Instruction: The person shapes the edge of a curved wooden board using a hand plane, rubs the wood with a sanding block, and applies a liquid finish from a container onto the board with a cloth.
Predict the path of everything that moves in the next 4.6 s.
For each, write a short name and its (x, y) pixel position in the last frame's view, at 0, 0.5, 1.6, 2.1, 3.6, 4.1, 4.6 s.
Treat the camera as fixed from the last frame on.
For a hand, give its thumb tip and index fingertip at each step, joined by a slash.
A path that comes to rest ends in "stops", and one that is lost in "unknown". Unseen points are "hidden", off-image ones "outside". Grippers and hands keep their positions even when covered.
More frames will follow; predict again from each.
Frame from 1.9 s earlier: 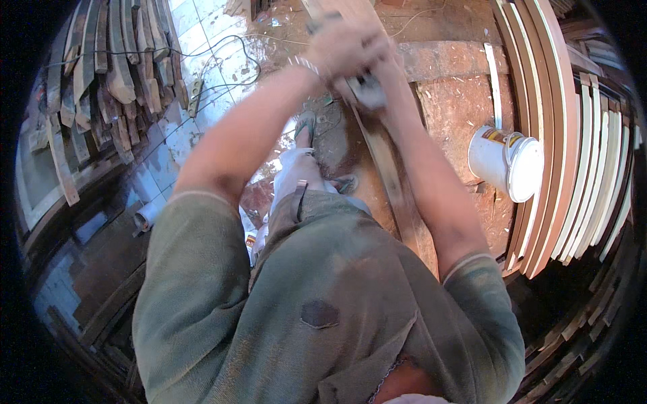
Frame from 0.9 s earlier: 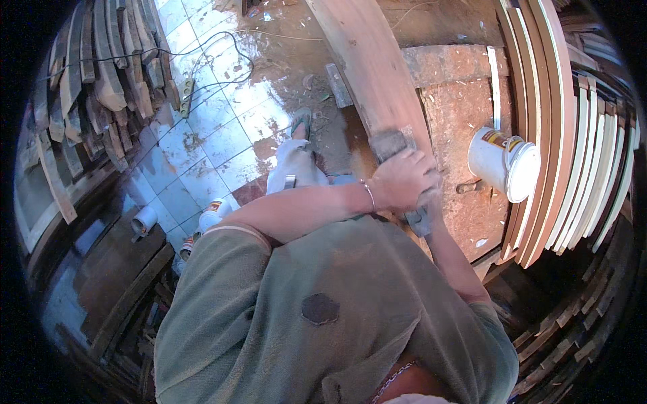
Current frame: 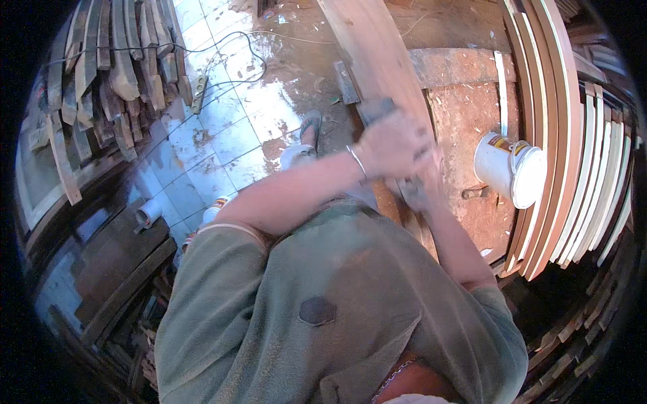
dark wooden hand plane: (394, 146) (379, 123) (422, 194) (474, 226) (480, 229) stops
putty knife with wooden handle: (475, 193) (475, 193) (475, 193) (475, 193) (415, 206) (291, 30) (271, 240)
left hand: (430, 152)/(425, 143) (414, 120)/(407, 114) (292, 60)/(293, 58) (272, 103)/(272, 100) (241, 51)/(243, 51) (244, 49)/(247, 50) (225, 72)/(227, 74)
right hand: (402, 163)/(407, 146) (380, 141)/(389, 119) (413, 209)/(430, 189) (481, 232)/(477, 233) (409, 214)/(411, 213) (290, 47)/(303, 40) (273, 234)/(271, 235)

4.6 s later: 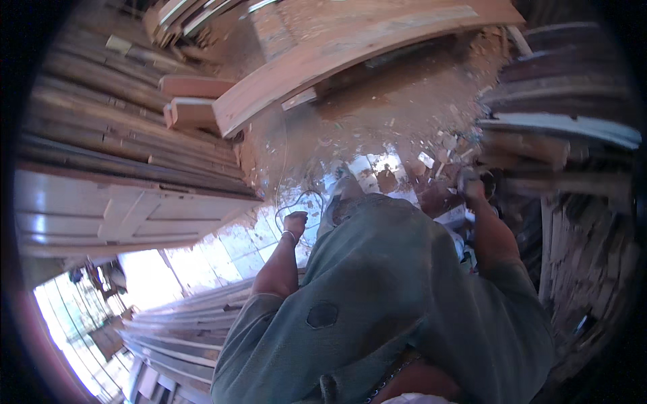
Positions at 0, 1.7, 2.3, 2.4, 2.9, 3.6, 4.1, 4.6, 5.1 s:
putty knife with wooden handle: (465, 182) (449, 252) (442, 242) (449, 230) (481, 53) outside outside outside outside
white bucket of orange filler: hidden (444, 244) (429, 235) (431, 225) (386, 72) (307, 6) (302, 3) (304, 8) (304, 3)
round white bucket lid: hidden (446, 246) (433, 233) (436, 222) (407, 75) outside outside stops
left hand: (305, 216)/(307, 215) (326, 200)/(321, 197) (328, 206)/(323, 205) (325, 204)/(321, 205) (287, 182)/(289, 183) (349, 208)/(351, 208) (358, 189)/(358, 190) (277, 111)/(277, 115) outside
right hand: (460, 179)/(462, 183) (442, 255)/(450, 248) (438, 248)/(441, 248) (442, 233)/(444, 236) (482, 58)/(454, 70) outside outside outside outside

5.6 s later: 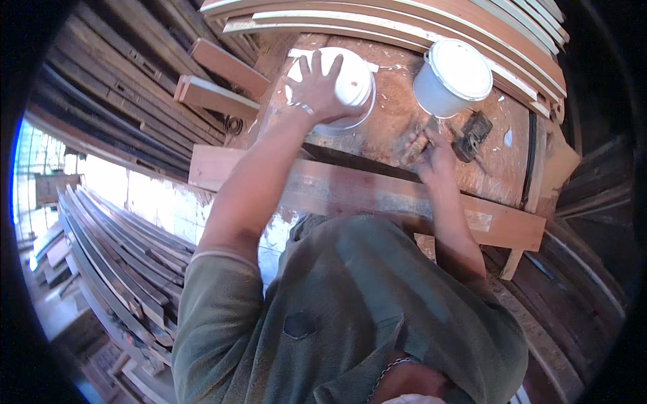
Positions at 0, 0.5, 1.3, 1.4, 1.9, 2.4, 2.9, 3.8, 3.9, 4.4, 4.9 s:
putty knife with wooden handle: (418, 144) (384, 93) (372, 85) (371, 87) (383, 98) (378, 107) (386, 84) (351, 45) (318, 82) (388, 106) (431, 127)
white bucket of orange filler: (336, 93) (323, 107) (319, 106) (320, 104) (322, 105) (323, 103) (329, 106) (329, 99) (312, 110) (336, 96) (331, 102)
round white bucket lid: (330, 79) (318, 91) (321, 97) (321, 96) (323, 96) (324, 96) (329, 96) (330, 75) (313, 86) (468, 68) (461, 66)
left hand: (354, 113)/(337, 58) (350, 122)/(318, 70) (351, 116)/(321, 68) (350, 116)/(321, 69) (352, 116)/(321, 69) (356, 115)/(323, 68) (363, 115)/(321, 65) (318, 90)/(283, 84) (304, 102)/(288, 93) (305, 99)/(299, 98) (190, 212)/(194, 207)
right hand: (426, 129)/(422, 129) (384, 95)/(380, 95) (374, 87)/(375, 87) (373, 88)/(376, 90) (374, 84)/(372, 88) (369, 79)/(363, 90) (373, 70)/(378, 65) (320, 71)/(330, 50) (299, 101)/(307, 76) (498, 81)/(495, 78) (424, 115)/(421, 117)

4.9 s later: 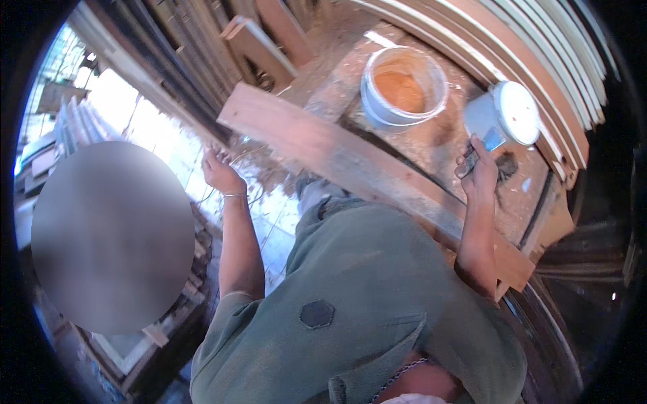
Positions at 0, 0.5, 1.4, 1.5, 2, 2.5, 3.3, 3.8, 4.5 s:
putty knife with wooden handle: (481, 151) (470, 135) (261, 100) (288, 91) (430, 89) (392, 99) (389, 92) (387, 93) (386, 106)
left hand: (211, 149)/(217, 146) (254, 245)/(255, 249) (220, 120)/(216, 115) (203, 132)/(206, 127) (218, 188)/(221, 190) (204, 181)/(206, 183) (213, 194)/(213, 192) stops
right hand: (480, 139)/(475, 140) (464, 119)/(467, 111) (254, 90)/(260, 86) (287, 90)/(291, 89) (438, 86)/(429, 89) (391, 90)/(391, 93) (388, 85)/(390, 93) (382, 89)/(386, 97) (382, 96)/(386, 100)

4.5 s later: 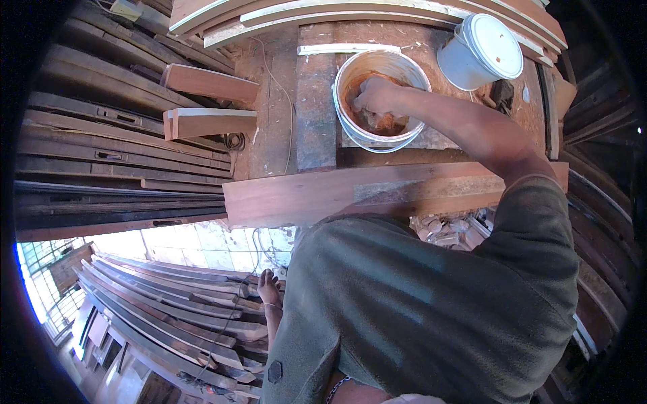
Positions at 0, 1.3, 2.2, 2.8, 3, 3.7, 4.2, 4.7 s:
putty knife with wooden handle: (367, 114) (254, 210) (251, 208) (248, 207) (247, 204) (235, 188) (273, 218) (375, 92)
left hand: (270, 272)/(268, 268) (298, 281)/(299, 278) (297, 276)/(298, 272) (295, 274)/(296, 270) (296, 274)/(296, 270) (295, 275)/(297, 272) (291, 269)/(293, 266) (296, 271)/(299, 268)
right hand: (357, 108)/(362, 108) (261, 209)/(253, 201) (251, 207)/(247, 198) (243, 205)/(241, 198) (244, 202)/(241, 195) (241, 189)/(236, 181) (278, 220)/(274, 211) (371, 84)/(364, 91)

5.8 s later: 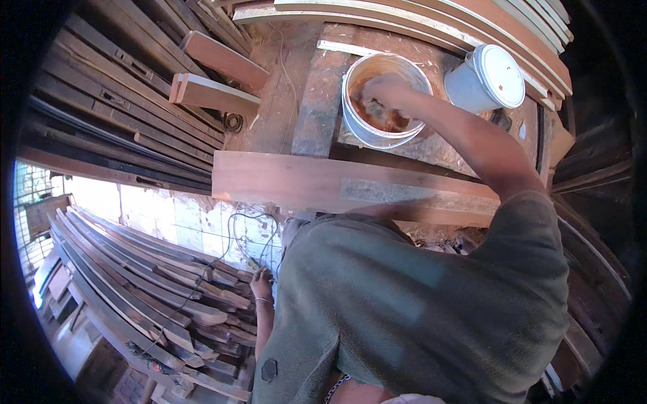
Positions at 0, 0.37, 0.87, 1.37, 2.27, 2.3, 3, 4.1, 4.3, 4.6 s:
putty knife with wooden handle: (374, 106) (388, 107) (242, 194) (234, 198) (236, 195) (234, 196) (256, 196) (237, 209) (230, 195) (254, 202)
left hand: (265, 269)/(265, 266) (270, 264)/(271, 259) (243, 267)/(246, 267) (238, 268)/(241, 267) stops
right hand: (368, 98)/(370, 102) (386, 101)/(373, 91) (258, 203)/(244, 191) (247, 205)/(236, 196) (246, 206)/(243, 190) (244, 206)/(239, 190) (264, 207)/(260, 191) (247, 216)/(237, 203) (241, 205)/(234, 191) (262, 210)/(253, 195)

